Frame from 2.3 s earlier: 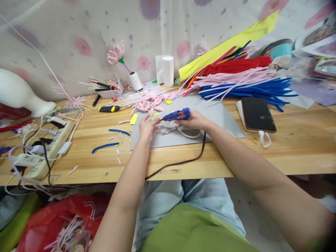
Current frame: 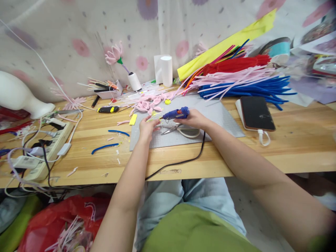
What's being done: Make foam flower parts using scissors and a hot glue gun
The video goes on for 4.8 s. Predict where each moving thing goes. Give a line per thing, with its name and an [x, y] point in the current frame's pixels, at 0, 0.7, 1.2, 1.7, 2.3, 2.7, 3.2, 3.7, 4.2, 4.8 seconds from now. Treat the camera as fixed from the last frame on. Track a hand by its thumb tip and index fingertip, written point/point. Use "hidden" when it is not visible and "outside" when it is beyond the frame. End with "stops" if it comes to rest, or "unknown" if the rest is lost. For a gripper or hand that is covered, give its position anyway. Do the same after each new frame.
blue hot glue gun: [180, 113] [199, 99] [197, 100] stops
left hand: [159, 119]/[152, 115] [159, 117]/[151, 115] [154, 114]/[147, 115] [157, 115]/[149, 115] [156, 113]/[148, 113] [159, 117]/[148, 114] [146, 114]/[141, 112] [125, 114]/[125, 118] [157, 119]/[155, 120] [156, 117]/[156, 117]
right hand: [174, 121]/[175, 119] [189, 104]/[193, 105] [189, 106]/[200, 96] [159, 118]/[162, 110] [157, 121]/[162, 115] [158, 124]/[161, 116] [157, 124]/[162, 116] [158, 121]/[164, 113] [159, 119]/[165, 114] [156, 123]/[161, 116]

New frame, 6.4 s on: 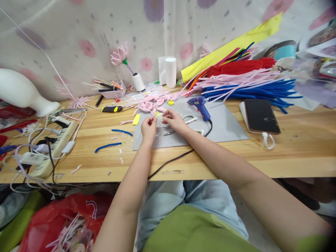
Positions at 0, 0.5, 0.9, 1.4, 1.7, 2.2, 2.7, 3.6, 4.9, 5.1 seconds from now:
white-handled scissors: [188, 120] [188, 120] [188, 120] [181, 127] [180, 128] [179, 117] [178, 125] [179, 121] [173, 129] [173, 129]
small yellow foam piece on white stem: [159, 115] [160, 118] [160, 118] [155, 117] [155, 117] [159, 119] [158, 122] [159, 121] [162, 119] [164, 120]
left hand: [157, 117]/[156, 120] [160, 118]/[160, 118] [161, 118]/[160, 118] [156, 116]/[156, 118] [154, 117]/[152, 119] [162, 120]/[160, 119] [162, 123]/[160, 121] [160, 120]/[158, 121] [164, 120]/[164, 119] [164, 119]/[164, 119]
right hand: [163, 118]/[163, 116] [160, 118]/[163, 117] [159, 119]/[162, 116] [190, 130]/[183, 124] [189, 130]/[184, 126] [177, 124]/[181, 115] [175, 130]/[177, 121] [178, 125]/[182, 119] [163, 126]/[164, 116] [164, 123]/[168, 119]

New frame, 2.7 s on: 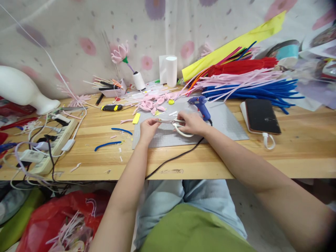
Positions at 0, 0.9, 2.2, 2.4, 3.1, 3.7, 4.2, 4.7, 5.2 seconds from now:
white-handled scissors: [177, 124] [179, 120] [173, 128] [173, 128] [173, 128] [178, 127] [180, 114] [174, 124] [174, 124]
left hand: [162, 122]/[160, 120] [159, 119]/[158, 120] [164, 119]/[164, 118] [164, 118]/[164, 118] [161, 115]/[160, 117] [157, 115]/[155, 116] [157, 118]/[153, 111] [161, 121]/[149, 106] [162, 121]/[148, 105]
right hand: [175, 129]/[177, 121] [178, 124]/[182, 118] [162, 125]/[164, 115] [164, 122]/[168, 118] [167, 124]/[170, 120] [185, 129]/[182, 125] [179, 123]/[182, 117] [171, 133]/[176, 125] [172, 134]/[176, 127]

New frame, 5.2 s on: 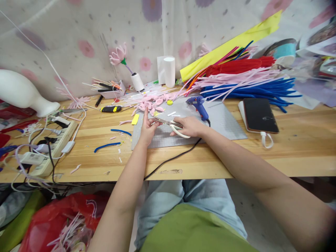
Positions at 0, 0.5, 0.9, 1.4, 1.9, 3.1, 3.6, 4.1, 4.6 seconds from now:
small yellow foam piece on white stem: [155, 122] [158, 121] [159, 122] [163, 121] [162, 121] [161, 120] [161, 120] [163, 116] [164, 115]
left hand: [161, 121]/[146, 106] [161, 120]/[145, 106] [162, 121]/[145, 107] [163, 123]/[146, 108] [161, 126]/[153, 109] [163, 123]/[156, 110] [161, 122]/[157, 113] [148, 119]/[145, 113] [164, 124]/[164, 125]
right hand: [170, 135]/[175, 127] [171, 128]/[176, 125] [180, 128]/[179, 122] [165, 120]/[165, 121] [163, 117]/[168, 124] [161, 118]/[166, 127] [162, 120]/[165, 125] [164, 117]/[171, 125] [163, 114]/[170, 125]

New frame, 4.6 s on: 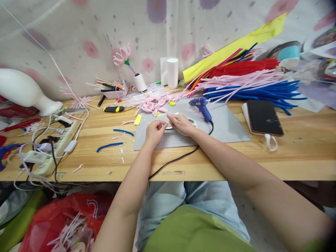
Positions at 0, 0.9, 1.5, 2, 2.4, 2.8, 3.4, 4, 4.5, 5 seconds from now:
small yellow foam piece on white stem: [167, 115] [166, 102] hidden hidden hidden hidden hidden hidden hidden hidden
small yellow foam cutout: hidden [151, 123] [151, 123] [151, 123] [152, 123] [150, 123] [164, 117] [168, 114] [166, 122] [159, 124]
left hand: [167, 124]/[167, 126] [133, 115]/[135, 116] [139, 115]/[135, 116] [145, 119]/[142, 119] [153, 126]/[152, 127] [148, 123]/[149, 123] [160, 124]/[161, 124] [138, 119]/[137, 117] [166, 125]/[167, 123] [162, 125]/[163, 125]
right hand: [166, 115]/[173, 126] [166, 107]/[169, 108] [167, 101]/[173, 109] [179, 116]/[178, 116] [179, 118]/[177, 119] [179, 117]/[178, 118] [165, 120]/[165, 116] [168, 120]/[168, 116] [168, 121]/[166, 118] [179, 117]/[179, 116]

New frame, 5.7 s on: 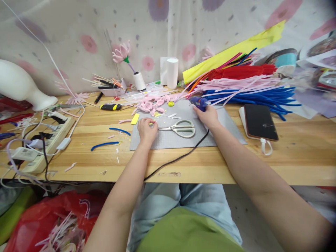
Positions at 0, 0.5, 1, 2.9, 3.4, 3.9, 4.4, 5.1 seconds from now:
blue hot glue gun: [200, 103] [179, 119] [177, 121] [197, 105] stops
small yellow foam cutout: [152, 124] [154, 123] [154, 124] [136, 117] [132, 119] [133, 120] [135, 121] [156, 123]
small yellow foam scrap: hidden hidden hidden [152, 122] [152, 122] [152, 122] [157, 121] [165, 119]
left hand: [155, 123]/[156, 124] [156, 124]/[156, 125] [156, 124]/[156, 125] [141, 116]/[140, 117] [135, 116]/[135, 117] [136, 116]/[135, 117] [139, 116]/[138, 117] [158, 124]/[158, 124]
right hand: [192, 107]/[195, 109] [173, 125]/[175, 123] [171, 127]/[173, 124] [189, 111]/[194, 109] [180, 100]/[182, 95] [154, 123]/[153, 124] [153, 124]/[152, 124] [166, 119]/[167, 116]

